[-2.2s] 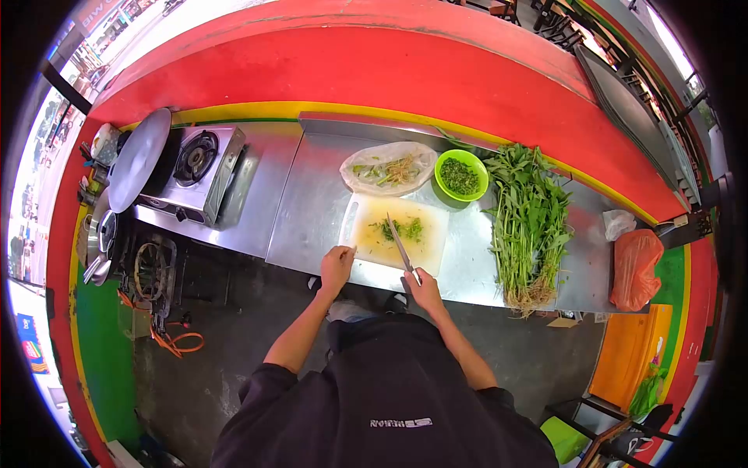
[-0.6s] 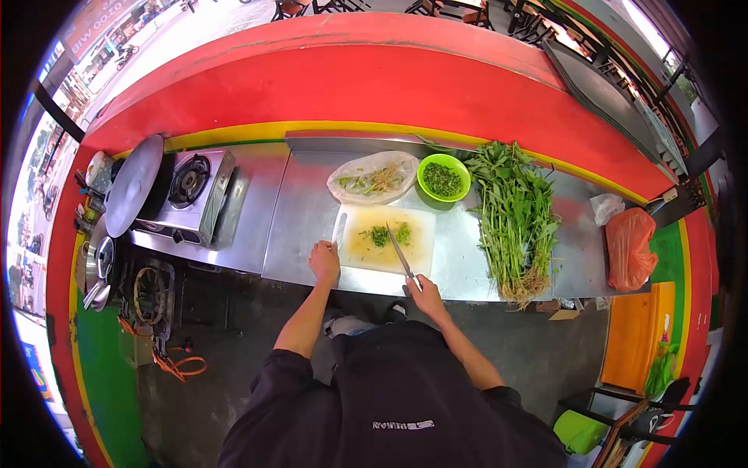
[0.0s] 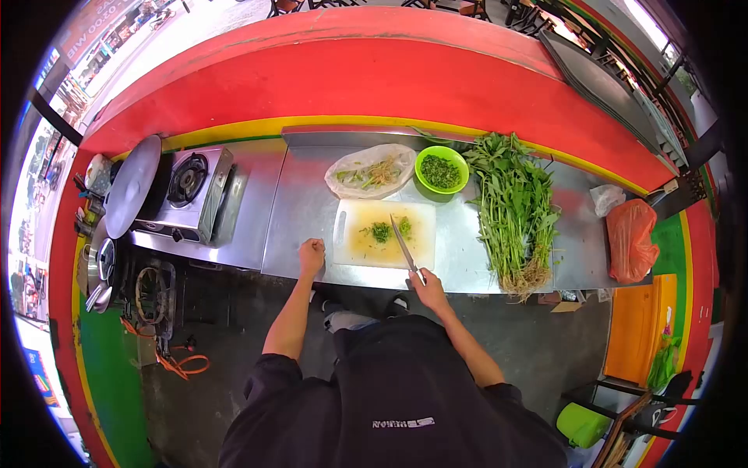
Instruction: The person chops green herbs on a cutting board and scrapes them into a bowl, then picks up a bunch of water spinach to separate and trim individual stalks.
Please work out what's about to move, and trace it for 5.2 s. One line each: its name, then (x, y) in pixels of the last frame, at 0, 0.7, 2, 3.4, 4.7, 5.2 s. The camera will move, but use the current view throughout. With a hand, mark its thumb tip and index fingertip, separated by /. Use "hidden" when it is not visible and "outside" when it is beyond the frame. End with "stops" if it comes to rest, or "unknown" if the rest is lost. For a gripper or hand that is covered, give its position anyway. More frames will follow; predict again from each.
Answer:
kitchen knife with dark handle: (406, 248) (404, 252) (415, 238) (450, 192) (447, 183) (443, 187)
white cutting board with yellow stain: (386, 234) (386, 234) (392, 213) (415, 185) (411, 190) (413, 191)
small pile of chopped green herbs: (388, 230) (388, 230) (399, 208) (421, 176) hidden hidden
left hand: (323, 236)/(323, 241) (338, 238)/(329, 235) (361, 216)/(360, 221) (391, 190)/(390, 197) stops
right hand: (411, 270)/(418, 277) (410, 278)/(413, 285) (430, 266)/(433, 264) (466, 205)/(465, 202) (467, 194)/(465, 193) (463, 198)/(459, 198)

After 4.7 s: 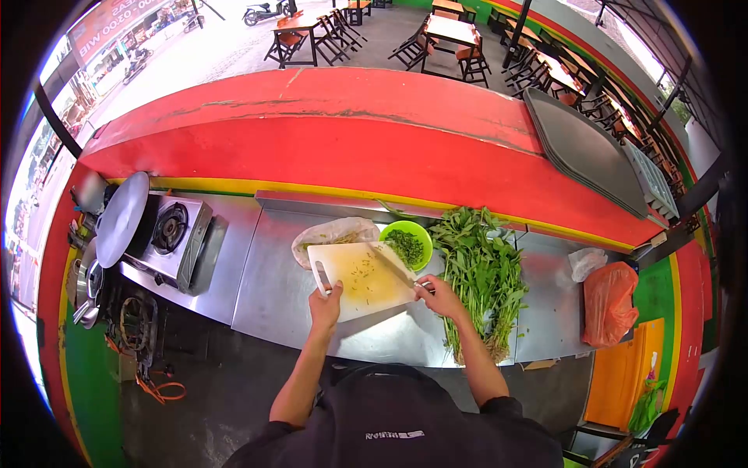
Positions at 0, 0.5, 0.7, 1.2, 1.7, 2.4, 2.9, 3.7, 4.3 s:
kitchen knife with dark handle: (400, 270) (396, 274) (407, 268) (394, 273) (416, 255) (416, 259) (411, 267) (381, 287) (387, 270)
white cutting board with yellow stain: (362, 277) (363, 279) (363, 277) (367, 278) (368, 278) (365, 276) (360, 269) (364, 261) (363, 261)
left hand: (339, 280)/(341, 284) (340, 281)/(340, 285) (339, 280)/(340, 284) (344, 281)/(345, 282) (341, 281)/(342, 284) (341, 278)/(341, 282) (336, 274)/(337, 276) (344, 266)/(345, 269) (339, 265)/(344, 266)
right hand: (418, 284)/(418, 280) (414, 286)/(412, 284) (421, 281)/(419, 280) (415, 286)/(409, 285) (425, 263)/(425, 266) (428, 268)/(427, 270) (425, 277)/(422, 279) (405, 300)/(401, 299) (410, 285)/(407, 289)

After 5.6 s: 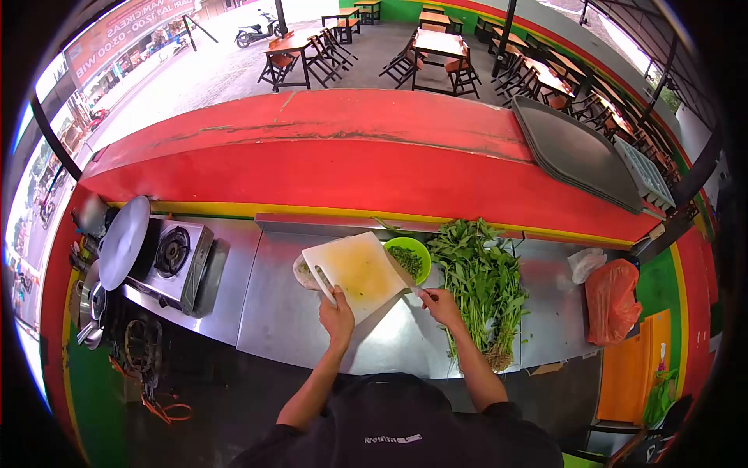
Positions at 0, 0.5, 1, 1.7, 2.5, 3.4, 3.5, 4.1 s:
kitchen knife with dark handle: (409, 280) (407, 288) (389, 302) (403, 298) (403, 275) (413, 287) (404, 293) (376, 326)
white cutting board with yellow stain: (355, 275) (353, 274) (354, 273) (351, 275) (352, 284) (349, 317) (349, 329) (346, 328)
left hand: (336, 285)/(339, 288) (339, 285)/(342, 286) (338, 285)/(343, 288) (331, 287)/(339, 289) (325, 292)/(331, 294) (303, 313)/(308, 324) (308, 322)/(312, 332) (304, 327)/(305, 326)
right hand: (420, 291)/(419, 294) (418, 298)/(417, 301) (408, 315)/(405, 317) (420, 312)/(417, 314) (410, 282)/(410, 285) (419, 303)/(416, 306) (409, 314)/(408, 312) (382, 349)/(387, 341)

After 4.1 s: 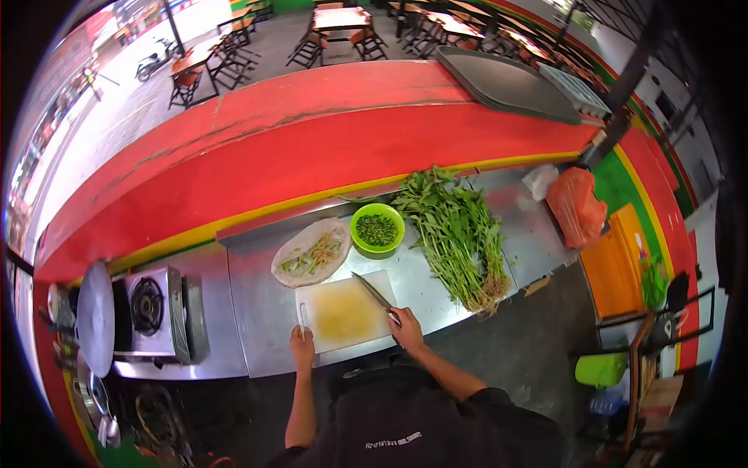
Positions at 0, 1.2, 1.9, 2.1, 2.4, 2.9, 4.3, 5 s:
kitchen knife with dark handle: (376, 296) (392, 313) (394, 310) (391, 303) (388, 303) (434, 319) (462, 301) (440, 281)
thin water spinach stalk: hidden hidden hidden hidden (478, 222) (471, 239) (463, 194) (474, 181)
left hand: (308, 326)/(307, 325) (480, 284)/(483, 281) (474, 283)/(475, 281) (484, 270)/(483, 268) (493, 240)/(494, 237) (485, 264)/(487, 260) (463, 146)/(470, 143) (497, 133)/(513, 133)
right hand: (391, 316)/(393, 307) (394, 316)/(402, 305) (394, 315)/(402, 306) (392, 315)/(401, 306) (392, 317)/(400, 307) (428, 334)/(430, 331) (450, 314)/(447, 314) (433, 298)/(434, 295)

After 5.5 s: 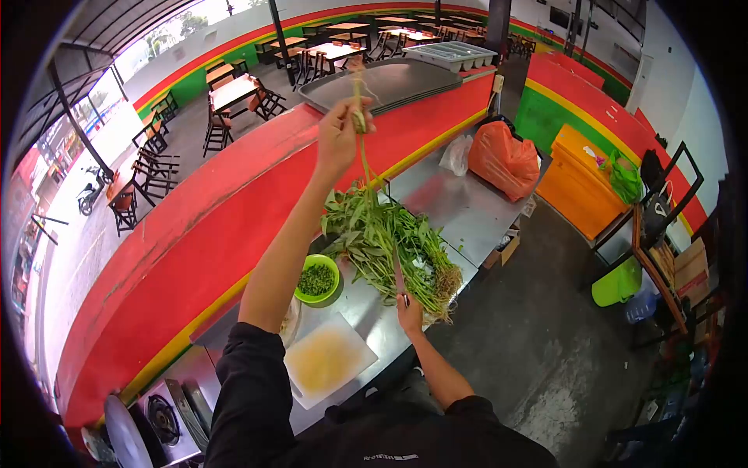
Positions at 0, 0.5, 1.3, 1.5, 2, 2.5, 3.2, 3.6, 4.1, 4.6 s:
kitchen knife with dark handle: (400, 278) (406, 274) (401, 270) (412, 282) (414, 282) (431, 249) (412, 273) (414, 281) (403, 283) (388, 330)
thin water spinach stalk: (365, 164) (368, 149) (373, 211) (385, 234) (384, 266) hidden hidden hidden hidden hidden
thick leafy water spinach stalk: hidden hidden hidden hidden hidden (377, 271) (345, 190) (331, 122) (280, 151) (276, 372)
left hand: (360, 105)/(374, 99) (356, 82)/(366, 80) (415, 214)/(414, 208) (421, 258)/(424, 243) (404, 299)/(404, 290) (388, 272)/(390, 265) (344, 153)/(353, 146) (307, 71)/(319, 66) (285, 129)/(300, 120) (305, 357)/(308, 346)
right hand: (399, 292)/(402, 291) (404, 289)/(411, 296) (401, 289)/(410, 281) (403, 294)/(413, 288) (415, 297)/(421, 300) (437, 274)/(441, 271) (414, 285)/(420, 288) (411, 286)/(418, 291) (402, 291)/(409, 291) (394, 350)/(395, 339)

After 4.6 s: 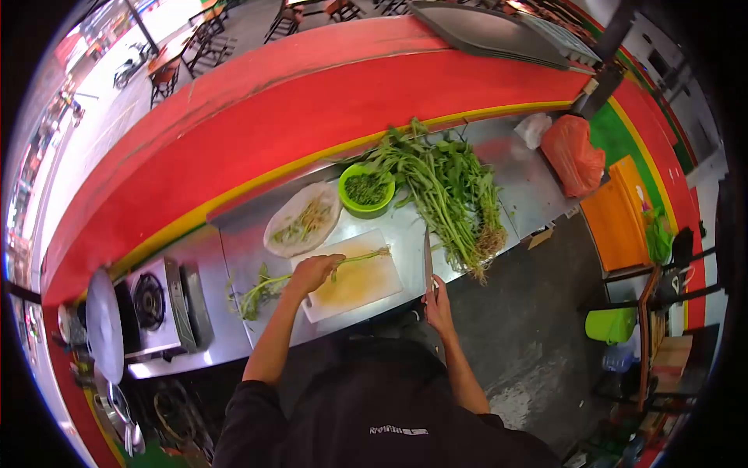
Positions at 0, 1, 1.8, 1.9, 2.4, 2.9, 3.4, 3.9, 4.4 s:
kitchen knife with dark handle: (429, 264) (374, 301) (373, 292) (371, 290) (376, 280) (351, 240) (325, 218) (364, 252) (359, 257)
thick leafy water spinach stalk: (298, 274) (296, 300) (296, 295) (296, 295) (292, 303) (291, 305) (287, 307) (304, 307) (301, 285)
root end of a water spinach stalk: hidden hidden hidden (368, 258) (368, 258) (363, 260) (320, 223) hidden hidden
left hand: (335, 266)/(342, 255) (334, 287)/(344, 276) (331, 283)/(345, 272) (332, 284)/(346, 274) (331, 286)/(337, 272) (337, 283)/(335, 278) (338, 281)/(334, 276) (343, 275)/(339, 269) (349, 276)/(354, 270)
right hand: (428, 287)/(431, 277) (383, 322)/(385, 311) (381, 309)/(383, 301) (381, 308)/(382, 299) (379, 302)/(385, 294) (364, 255)/(370, 254) (318, 223)/(322, 216) (377, 269)/(379, 269) (376, 276)/(380, 271)

